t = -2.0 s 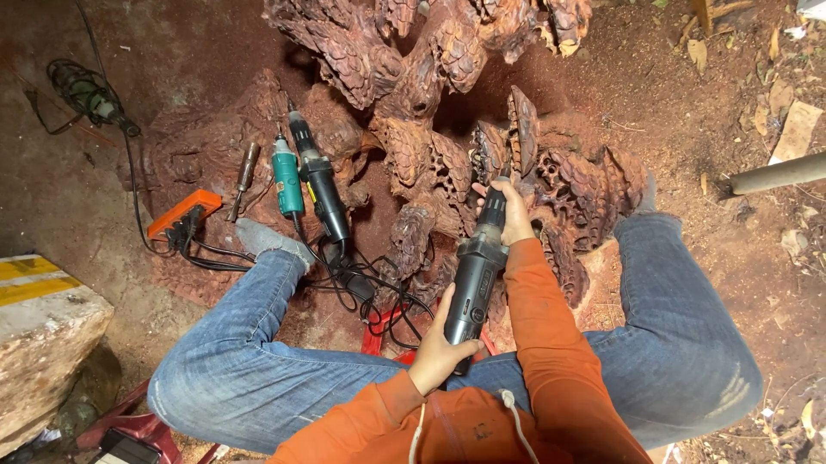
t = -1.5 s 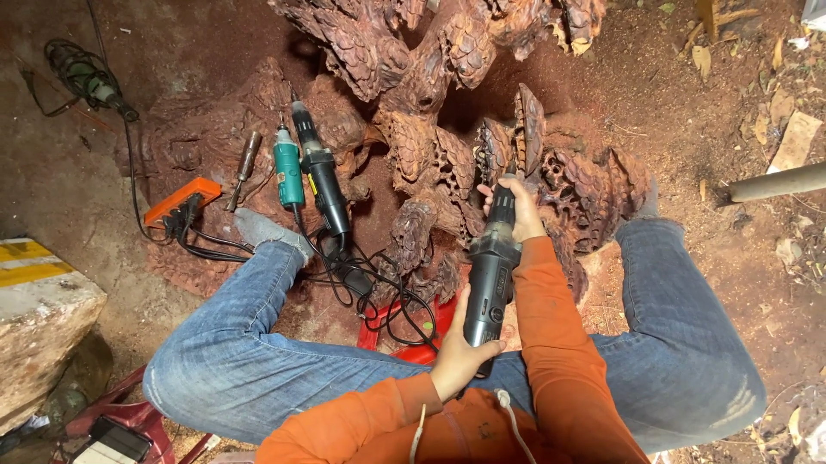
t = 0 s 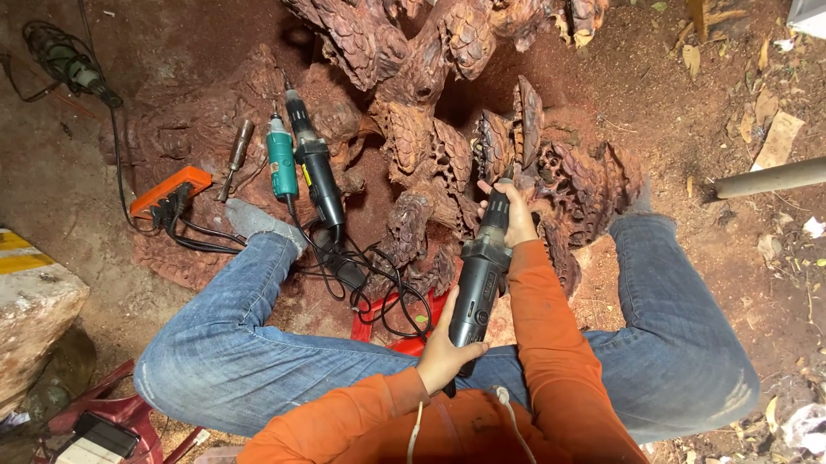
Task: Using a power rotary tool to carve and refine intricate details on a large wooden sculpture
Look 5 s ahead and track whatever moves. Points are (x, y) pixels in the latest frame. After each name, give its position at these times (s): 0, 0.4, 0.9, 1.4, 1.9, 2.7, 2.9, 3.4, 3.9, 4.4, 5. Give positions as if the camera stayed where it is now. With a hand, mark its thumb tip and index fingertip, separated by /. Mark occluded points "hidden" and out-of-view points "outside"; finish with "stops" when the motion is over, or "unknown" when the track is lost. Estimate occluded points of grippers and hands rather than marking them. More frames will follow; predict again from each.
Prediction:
black electric die grinder: (481, 277) (483, 276) (482, 274) (479, 267) (477, 264) (436, 227) (433, 219) (434, 219) (434, 221) (438, 222) (449, 240)
left hand: (480, 352)/(454, 285) (479, 353)/(454, 283) (474, 350)/(453, 280) (489, 340)/(463, 276) (488, 327)/(462, 265) (403, 302)/(413, 232) (388, 287)/(404, 220) (391, 286)/(408, 218) (390, 291)/(406, 226) (394, 290)/(411, 226) (430, 315)/(430, 247)
right hand: (501, 186)/(495, 185) (503, 187)/(502, 186) (505, 186)/(505, 185) (501, 178)/(500, 187) (502, 171)/(500, 181) (496, 159)/(491, 167) (496, 158)/(492, 164) (500, 155)/(493, 160) (500, 156)/(493, 159) (502, 156)/(497, 159) (498, 163)/(491, 167)

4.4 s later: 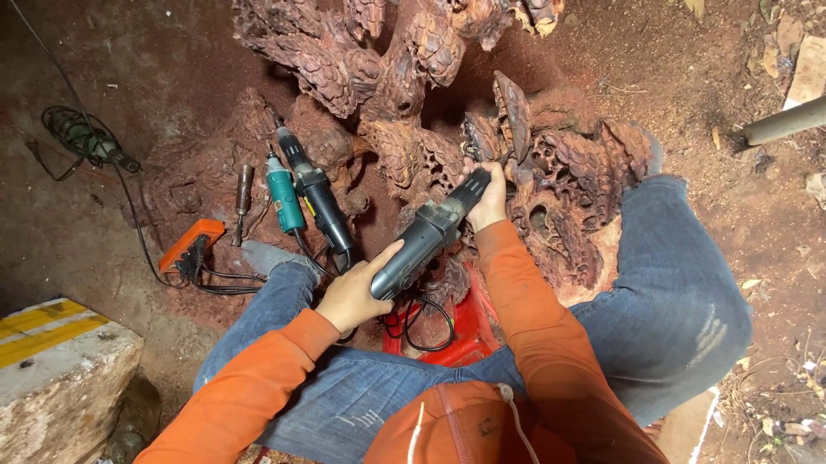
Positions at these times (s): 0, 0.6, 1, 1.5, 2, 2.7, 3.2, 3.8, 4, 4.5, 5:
black electric die grinder: (429, 235) (443, 250) (465, 262) stops
left hand: (392, 307)/(399, 243) (432, 326)/(421, 260) (467, 339)/(444, 281) (470, 338)/(444, 282) (470, 339)/(443, 282) (461, 348)/(439, 287) (460, 347)/(440, 285) (464, 347)/(441, 285) (477, 339)/(448, 282) stops
right hand: (483, 158)/(480, 163) (481, 166)/(476, 171) (486, 170)/(486, 177) (482, 174)/(485, 179) (479, 174)/(482, 182) (481, 179)/(478, 182) (483, 177)/(480, 181) (480, 176)/(481, 179) (482, 174)/(488, 178) stops

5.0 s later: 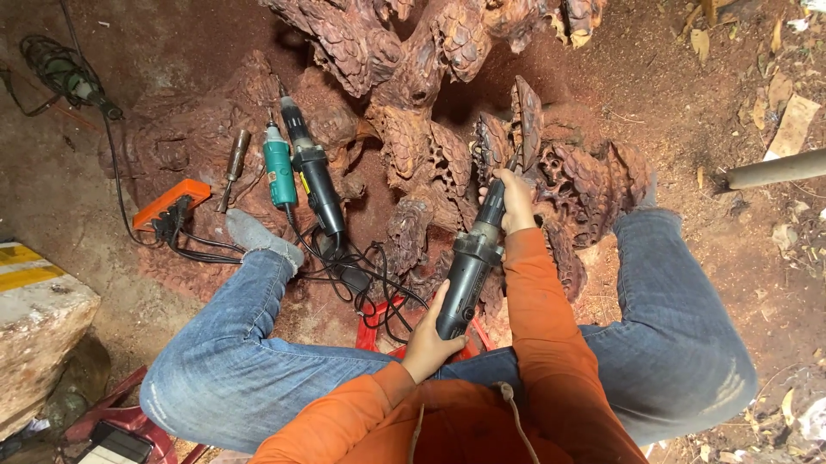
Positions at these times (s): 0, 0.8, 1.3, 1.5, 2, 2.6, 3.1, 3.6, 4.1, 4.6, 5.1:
black electric die grinder: (471, 260) (471, 261) (473, 258) (472, 254) (478, 252) (476, 249) (463, 231) (460, 230) (461, 230) (455, 223) (456, 208)
left hand: (473, 338)/(452, 277) (478, 341)/(454, 280) (476, 339)/(453, 277) (478, 336)/(454, 274) (485, 335)/(459, 271) (483, 330)/(461, 264) (457, 310)/(442, 243) (442, 309)/(435, 240) (453, 312)/(438, 240) (449, 304)/(435, 228) (441, 289)/(437, 213)
right hand: (497, 170)/(502, 174) (492, 169)/(496, 173) (498, 164)/(502, 171) (498, 159)/(497, 170) (500, 156)/(497, 169) (502, 154)/(497, 168) (495, 144)/(496, 152) (497, 142)/(497, 150) (493, 140)/(494, 146) (488, 136)/(490, 145) (498, 124)/(495, 133)

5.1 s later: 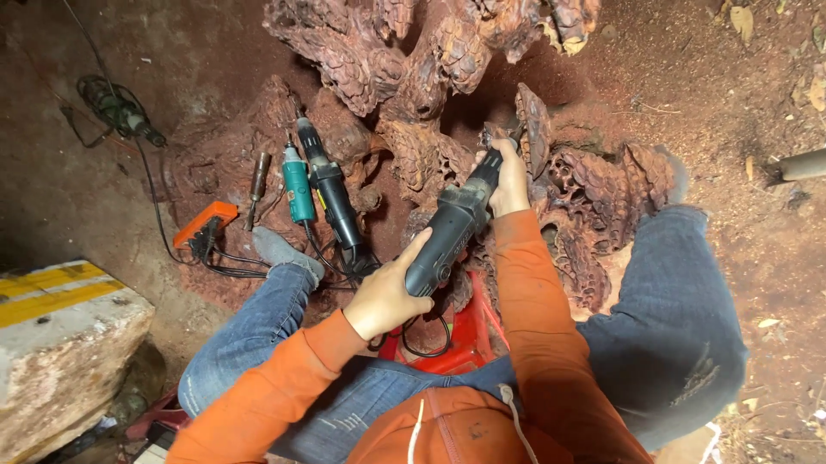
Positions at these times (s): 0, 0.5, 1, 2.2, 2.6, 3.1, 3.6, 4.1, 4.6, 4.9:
black electric die grinder: (453, 224) (465, 177) (468, 171) (441, 223) (453, 228) (452, 232) (452, 235) stops
left hand: (434, 305)/(429, 231) (439, 248)/(459, 171) (459, 240)/(475, 159) (431, 305)/(416, 230) (437, 305)/(425, 238) (425, 309)/(421, 241) (430, 311)/(422, 244) (426, 313)/(421, 244) (431, 314)/(423, 247) (435, 315)/(422, 247)
right hand: (494, 140)/(493, 149) (502, 120)/(497, 125) (502, 118)/(497, 121) (478, 139)/(477, 146) (489, 145)/(484, 149) (492, 152)/(482, 150) (492, 154)/(482, 153) (489, 158)/(481, 157) (486, 159)/(480, 157) (482, 158)/(476, 157)

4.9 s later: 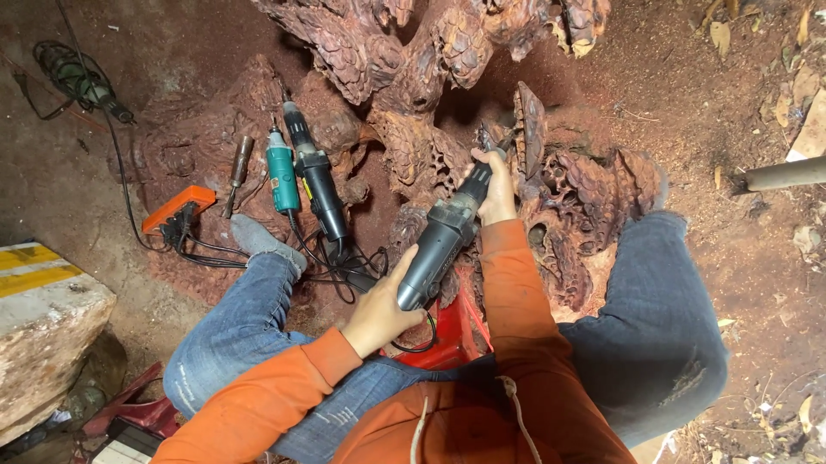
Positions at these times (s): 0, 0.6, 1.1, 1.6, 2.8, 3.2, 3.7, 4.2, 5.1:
black electric die grinder: (444, 236) (449, 231) (445, 228) (454, 220) (461, 220) (461, 212) (470, 198) (479, 185) (464, 189)
left hand: (428, 312)/(416, 243) (438, 310)/(424, 238) (429, 307)/(417, 232) (438, 302)/(431, 222) (467, 274)/(444, 200) (458, 269)/(441, 203) (495, 237)/(459, 180) (515, 209)/(472, 161) (486, 206)/(452, 167)
right hand: (479, 154)/(473, 153) (482, 148)/(475, 150) (482, 147)/(475, 149) (489, 139)/(478, 141) (509, 125)/(494, 122) (509, 118)/(497, 118) (518, 110)/(507, 112) (526, 109)/(517, 112) (514, 109)/(508, 116)

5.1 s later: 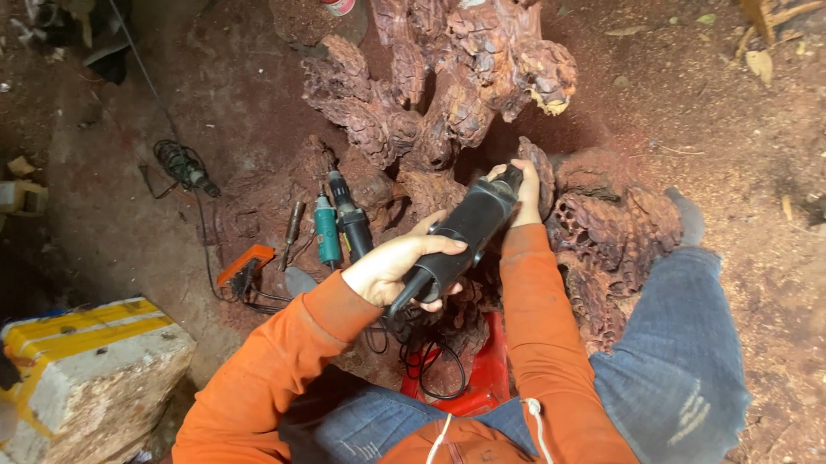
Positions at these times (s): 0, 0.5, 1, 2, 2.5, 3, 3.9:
black electric die grinder: (466, 233) (460, 240) (432, 261) (459, 270) (458, 273) stops
left hand: (467, 243)/(447, 213) (450, 256)/(440, 224) (413, 301)/(409, 252) (455, 322)/(437, 272) (457, 323)/(439, 272) (461, 326)/(441, 279) (464, 327)/(441, 282)
right hand: (513, 161)/(509, 167) (506, 164)/(500, 169) (486, 178)/(483, 184) (492, 190)/(484, 190) stops

